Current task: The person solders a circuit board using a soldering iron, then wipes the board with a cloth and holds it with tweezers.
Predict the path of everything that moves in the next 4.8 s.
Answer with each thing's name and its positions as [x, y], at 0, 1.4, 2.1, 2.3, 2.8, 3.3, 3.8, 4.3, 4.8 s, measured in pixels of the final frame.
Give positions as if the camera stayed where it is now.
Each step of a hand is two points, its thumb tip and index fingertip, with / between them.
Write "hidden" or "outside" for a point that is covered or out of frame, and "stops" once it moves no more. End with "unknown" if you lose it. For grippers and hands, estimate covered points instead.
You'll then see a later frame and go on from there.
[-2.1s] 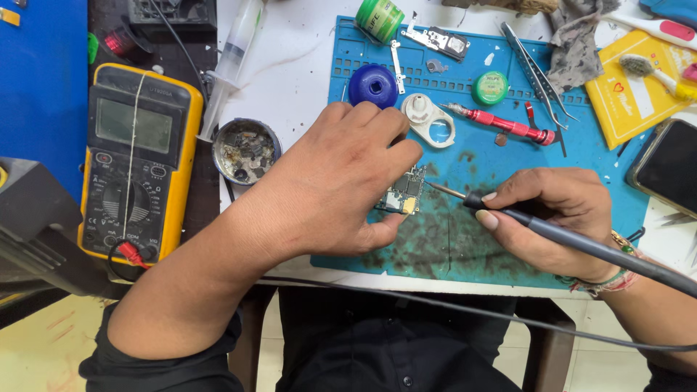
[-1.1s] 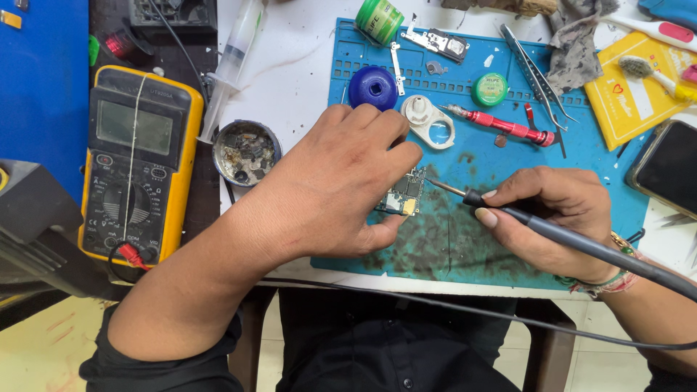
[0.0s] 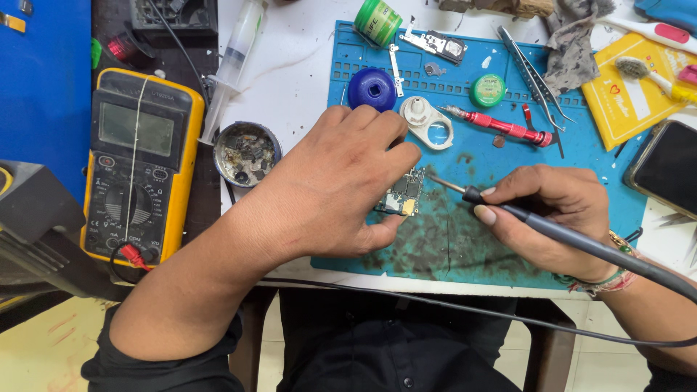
small circuit board: [399, 192] [399, 192] [399, 191] [398, 191] [399, 191] [400, 191] [398, 185] [412, 176] [419, 169]
left hand: [391, 222]/[401, 162] [392, 222]/[402, 160] [391, 221]/[400, 162] [391, 222]/[399, 162] [391, 223]/[402, 163] [392, 222]/[401, 163] [391, 222]/[378, 160] [380, 210]/[417, 147] [386, 210]/[395, 180]

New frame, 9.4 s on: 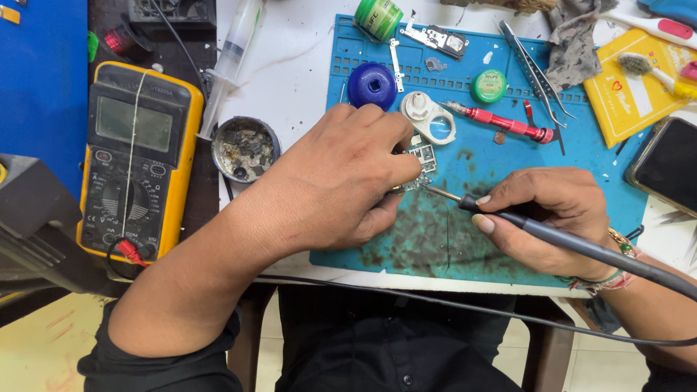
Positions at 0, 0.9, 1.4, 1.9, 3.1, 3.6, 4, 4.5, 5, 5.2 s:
small circuit board: [423, 167] [422, 167] [422, 167] [423, 167] [423, 167] [422, 167] [423, 167] [421, 173] [400, 181] [402, 183]
left hand: [389, 203]/[395, 181] [390, 204]/[395, 183] [389, 203]/[396, 182] [389, 205]/[396, 183] [390, 204]/[395, 184] [392, 205]/[400, 180] [393, 205]/[398, 182] [394, 203]/[412, 166] [394, 209]/[393, 159] [395, 213]/[402, 161]
right hand: [483, 221]/[486, 206] [483, 221]/[485, 205] [483, 221]/[486, 206] [483, 221]/[486, 207] [481, 223]/[486, 210] [482, 224]/[486, 210] [485, 221]/[488, 208] [494, 216]/[500, 205] [493, 208]/[498, 192] [485, 212]/[490, 198]

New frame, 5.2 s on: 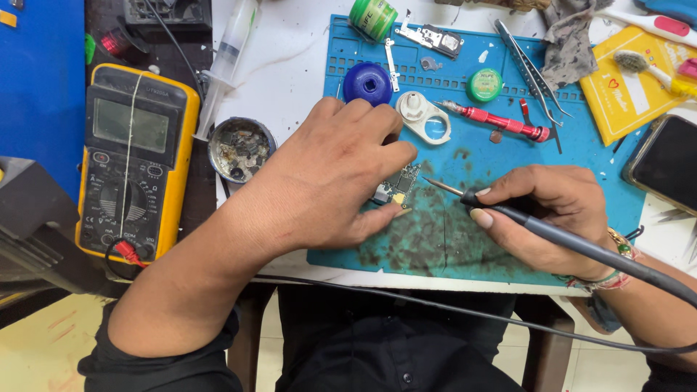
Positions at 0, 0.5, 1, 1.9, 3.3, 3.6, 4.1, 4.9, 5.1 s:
right hand: [484, 212]/[488, 198] [479, 219]/[482, 201] [476, 219]/[480, 201] [478, 216]/[481, 199] [475, 217]/[479, 198] [475, 218]/[478, 199] [471, 221]/[475, 202] [479, 216]/[481, 199] [478, 213]/[480, 196]

